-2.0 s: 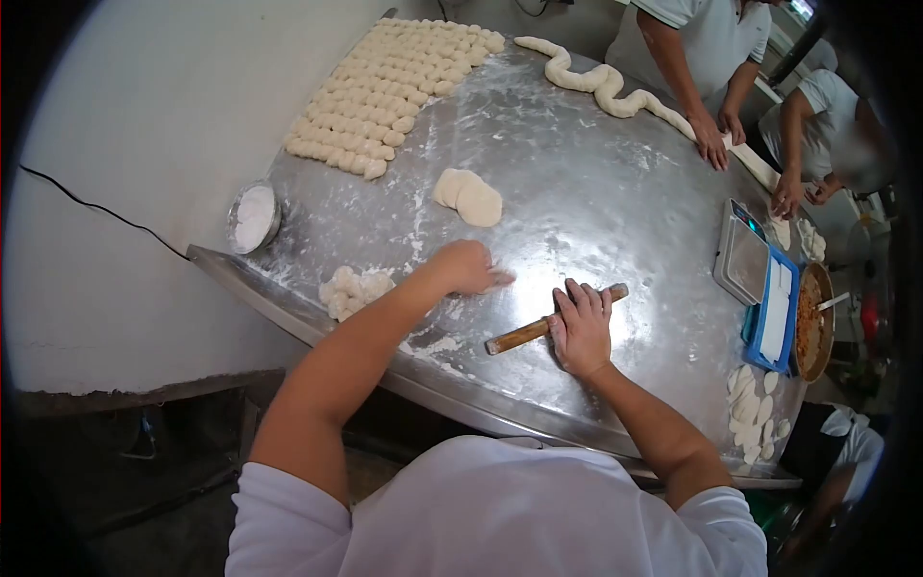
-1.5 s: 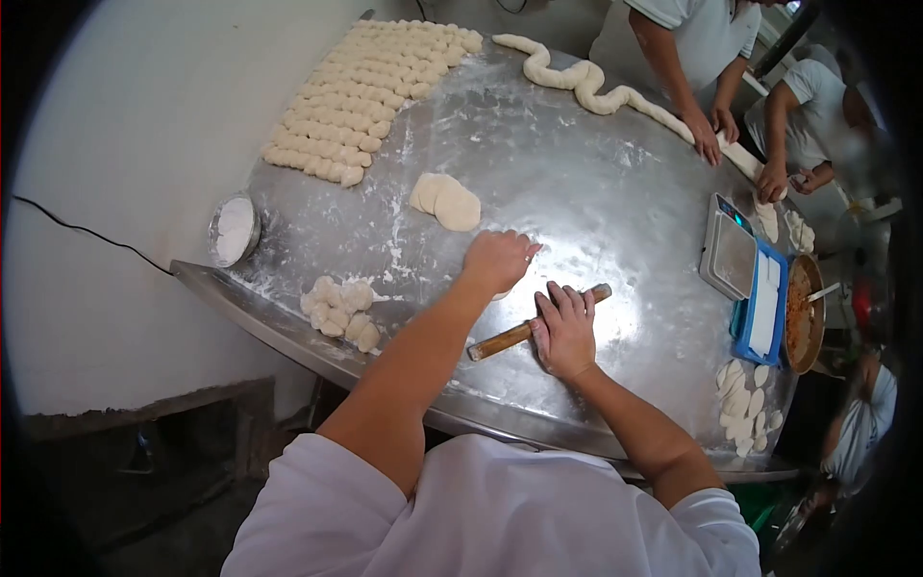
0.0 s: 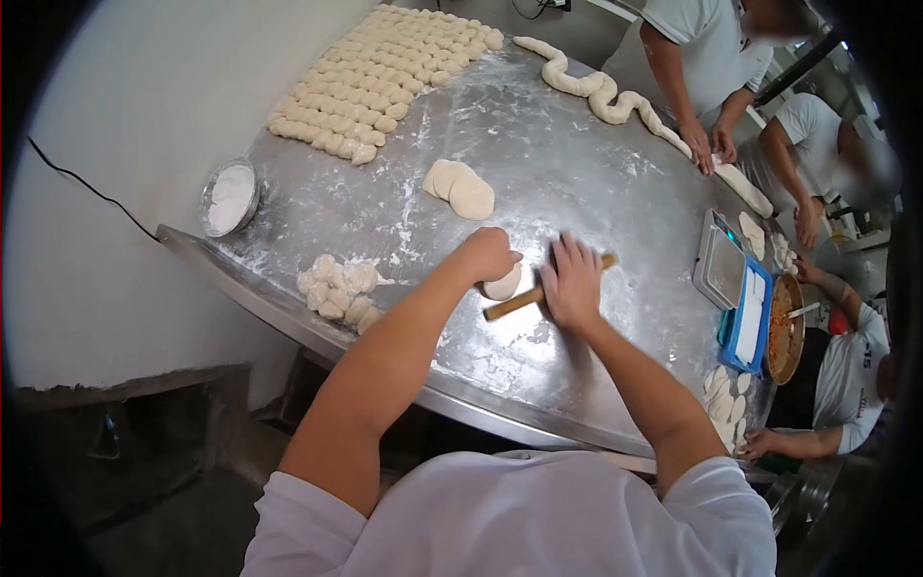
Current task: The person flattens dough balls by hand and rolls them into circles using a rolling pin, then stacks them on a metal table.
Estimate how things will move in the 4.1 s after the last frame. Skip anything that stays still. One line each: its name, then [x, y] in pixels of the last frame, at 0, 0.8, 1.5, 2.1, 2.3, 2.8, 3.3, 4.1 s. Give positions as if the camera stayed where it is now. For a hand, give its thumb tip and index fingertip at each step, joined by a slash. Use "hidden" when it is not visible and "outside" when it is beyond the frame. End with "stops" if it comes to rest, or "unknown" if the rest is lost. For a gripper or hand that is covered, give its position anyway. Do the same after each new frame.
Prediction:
wooden rolling pin: [551, 287] [546, 289] [533, 264] [526, 265] [549, 308] [540, 298] [552, 305] hidden
dough piece: [502, 281] [503, 281] [506, 280] [502, 275] [499, 271] [493, 267] [481, 221] [481, 221]
left hand: [518, 260]/[497, 257] [502, 268]/[492, 270] [506, 268]/[484, 267] [498, 268]/[475, 261] [493, 275]/[473, 274] [480, 261]/[471, 252] [428, 187]/[416, 177] [533, 289]/[525, 276]
right hand: [545, 267]/[555, 241] [539, 263]/[551, 234] [517, 217]/[533, 192] [514, 213]/[528, 189] [556, 303]/[564, 275] [545, 289]/[557, 262] [559, 306]/[567, 278] unknown

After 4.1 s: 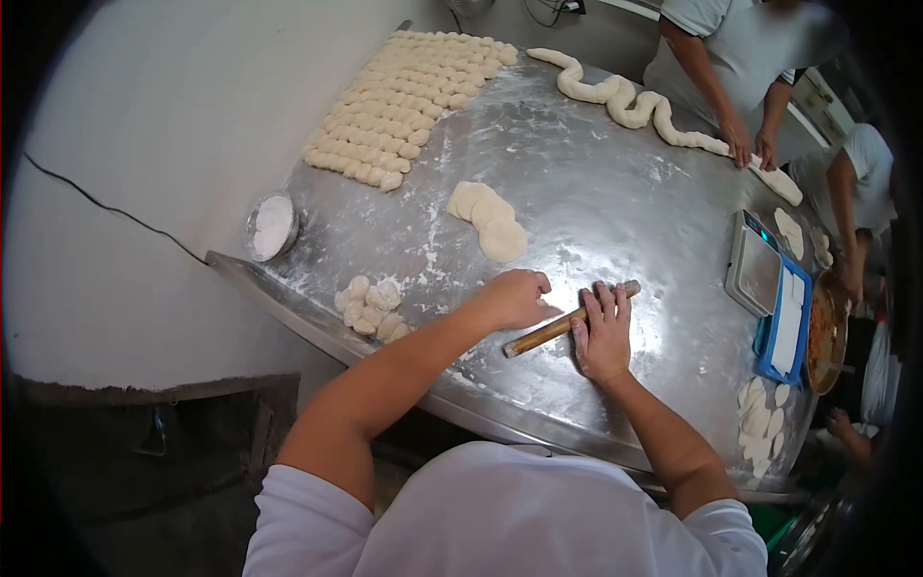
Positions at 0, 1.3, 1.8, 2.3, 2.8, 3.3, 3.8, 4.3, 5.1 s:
wooden rolling pin: hidden [601, 341] [591, 321] [578, 293] [575, 284] [578, 270] [593, 322] stops
dough piece: [503, 239] [503, 239] [503, 239] [503, 239] [503, 239] [503, 239] [505, 236] [507, 232] [507, 218]
dough piece: [531, 306] [534, 307] [539, 298] [532, 297] [521, 297] [527, 286] [498, 251] [518, 224] [518, 224]
left hand: [550, 304]/[545, 292] [559, 292]/[556, 276] [563, 284]/[551, 285] [554, 285]/[539, 279] [546, 274]/[534, 275] [547, 268]/[539, 268] [504, 229]/[482, 216] [522, 240]/[503, 232] [514, 229]/[495, 207]

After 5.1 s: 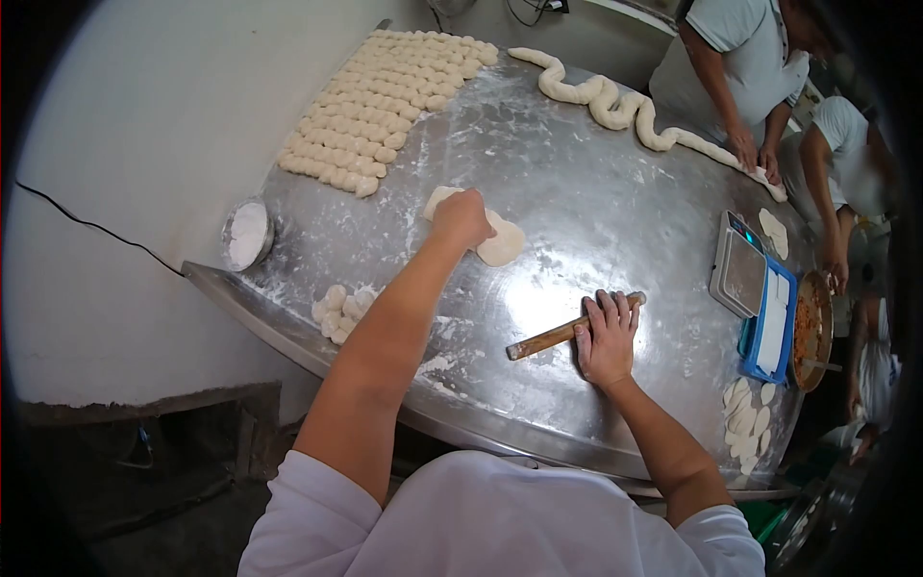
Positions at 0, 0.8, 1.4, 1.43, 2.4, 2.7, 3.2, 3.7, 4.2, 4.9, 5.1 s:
wooden rolling pin: [577, 327] [578, 326] [575, 327] [575, 326] [571, 325] [574, 330] [601, 346] [570, 277] [577, 308] [561, 280] [571, 310]
dough piece: hidden hidden hidden hidden [514, 319] [516, 317] [524, 309] [529, 303] [532, 308] [534, 297] [538, 296]
dough piece: hidden hidden hidden hidden [486, 302] [469, 301] [441, 299] stops
left hand: [493, 235]/[474, 212] [480, 220]/[472, 202] [387, 354]/[381, 347] [388, 353]/[384, 345] [477, 313]/[491, 300] [502, 294]/[487, 282] [558, 271]/[537, 270] [543, 280]/[528, 278] [533, 298]/[519, 288] [525, 291]/[511, 287] [538, 282]/[522, 283]
right hand: [579, 328]/[590, 301] [580, 328]/[591, 300] [579, 325]/[588, 300] [579, 324]/[588, 299] [512, 328]/[520, 308] [545, 334]/[552, 313] [590, 352]/[598, 322] [538, 225]/[559, 196] [560, 286]/[571, 255] [539, 226]/[557, 205] [565, 289]/[577, 265]

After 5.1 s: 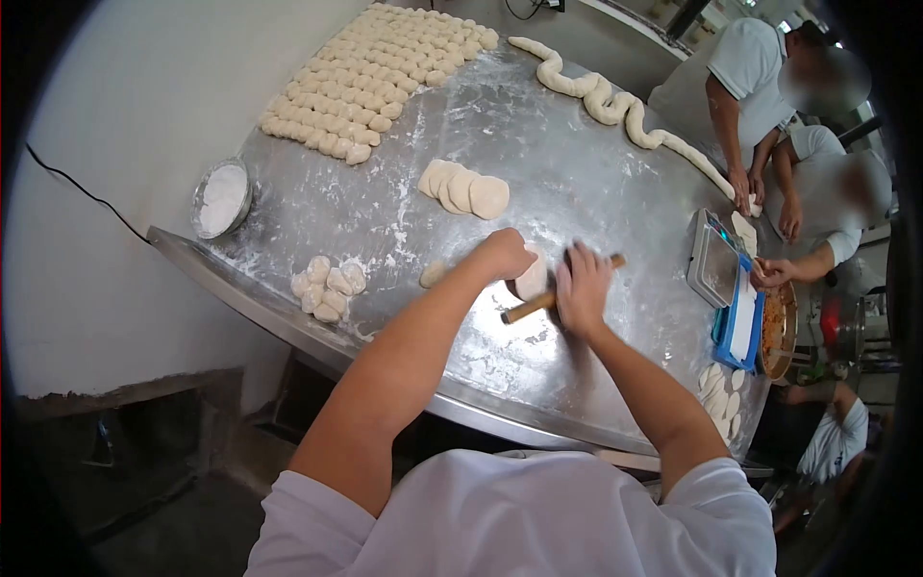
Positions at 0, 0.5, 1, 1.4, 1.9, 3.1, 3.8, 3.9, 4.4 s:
wooden rolling pin: [564, 290] [556, 270] [555, 267] [573, 307] [573, 305] [561, 288] [573, 312] [570, 302] [569, 312]
dough piece: [529, 276] [521, 267] [520, 270] [511, 201] [504, 200] stops
dough piece: [433, 273] [433, 273] [433, 273] [433, 273] [499, 280] [524, 286] [533, 279] [531, 288] [525, 282]
left hand: [533, 261]/[515, 262] [518, 257]/[503, 250] [515, 258]/[499, 251] [502, 186]/[485, 167] [524, 282]/[506, 269] [530, 266]/[517, 268] [531, 271]/[516, 270] [529, 284]/[508, 279] [519, 274]/[503, 271]
right hand: [560, 269]/[571, 247] [546, 225]/[560, 210] [547, 226]/[567, 207] [572, 317]/[585, 286] [572, 316]/[584, 284] [554, 257]/[566, 231] [580, 310]/[586, 283] [570, 286]/[583, 257] [570, 314]/[581, 284]

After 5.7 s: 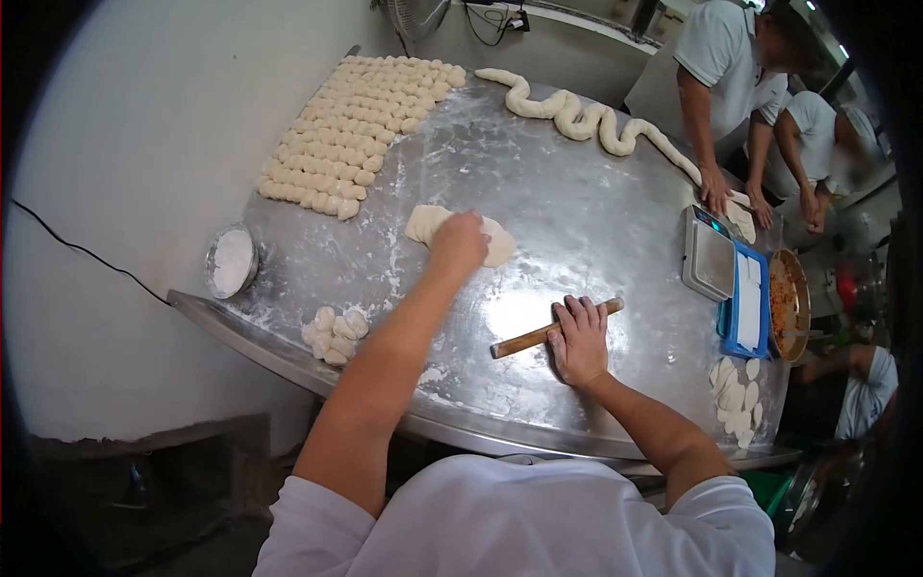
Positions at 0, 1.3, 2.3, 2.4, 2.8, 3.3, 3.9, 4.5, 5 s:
wooden rolling pin: [557, 329] [547, 331] [587, 336] [579, 328] [558, 292] [551, 287] [545, 289] [545, 294] [539, 288]
dough piece: hidden [512, 324] [534, 313] [533, 312] [527, 296] [522, 308] [520, 307] [519, 298] [512, 294]
dough piece: hidden [490, 318] [437, 314] [437, 314] [437, 314] [437, 314] [437, 314] [437, 314] hidden
left hand: [487, 235]/[479, 226] [489, 330]/[489, 312] [546, 289]/[527, 285] [535, 309]/[518, 297] [528, 279]/[511, 275] [523, 282]/[514, 278] [524, 289]/[499, 288] [514, 284]/[495, 277] [487, 288]/[485, 283]
right hand: [551, 335]/[559, 307] [519, 357]/[516, 323] [576, 337]/[582, 308] [563, 322]/[570, 288] [541, 249]/[553, 227] [532, 238]/[547, 221] [527, 245]/[544, 226] [530, 249]/[546, 233] [523, 248]/[541, 234]

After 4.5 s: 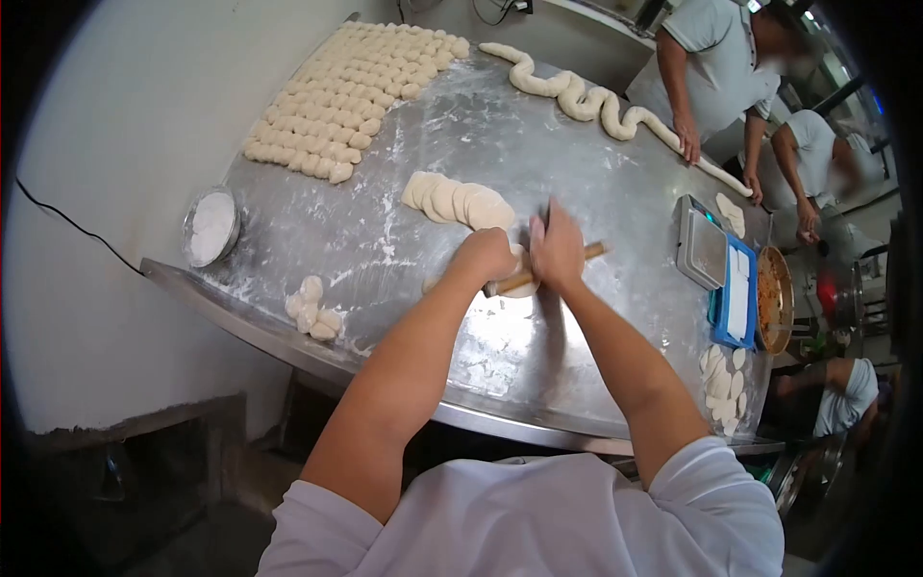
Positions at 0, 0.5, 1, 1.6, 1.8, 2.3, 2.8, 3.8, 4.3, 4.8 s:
wooden rolling pin: [547, 270] [541, 263] [569, 305] [571, 305] [572, 305] [573, 303] [572, 304] [576, 317] [568, 314] [561, 305]
dough piece: [516, 274] [510, 269] [501, 225] stops
dough piece: [428, 287] hidden hidden [499, 288] [504, 290] [504, 290] [526, 288] [520, 300] stops
left hand: [515, 258]/[494, 251] [487, 261]/[484, 256] [494, 210]/[477, 196] [525, 289]/[518, 277] [520, 258]/[508, 261] [546, 261]/[524, 270] [557, 254]/[532, 263] [522, 302]/[514, 281] [518, 288]/[502, 285] [522, 281]/[506, 282]
right hand: [534, 223]/[549, 208] [527, 221]/[545, 208] [566, 317]/[573, 288] [565, 317]/[574, 286] [565, 317]/[574, 286] [564, 316]/[573, 286] [565, 316]/[573, 287] [577, 316]/[580, 286] [566, 311]/[570, 282] [553, 288]/[565, 260]

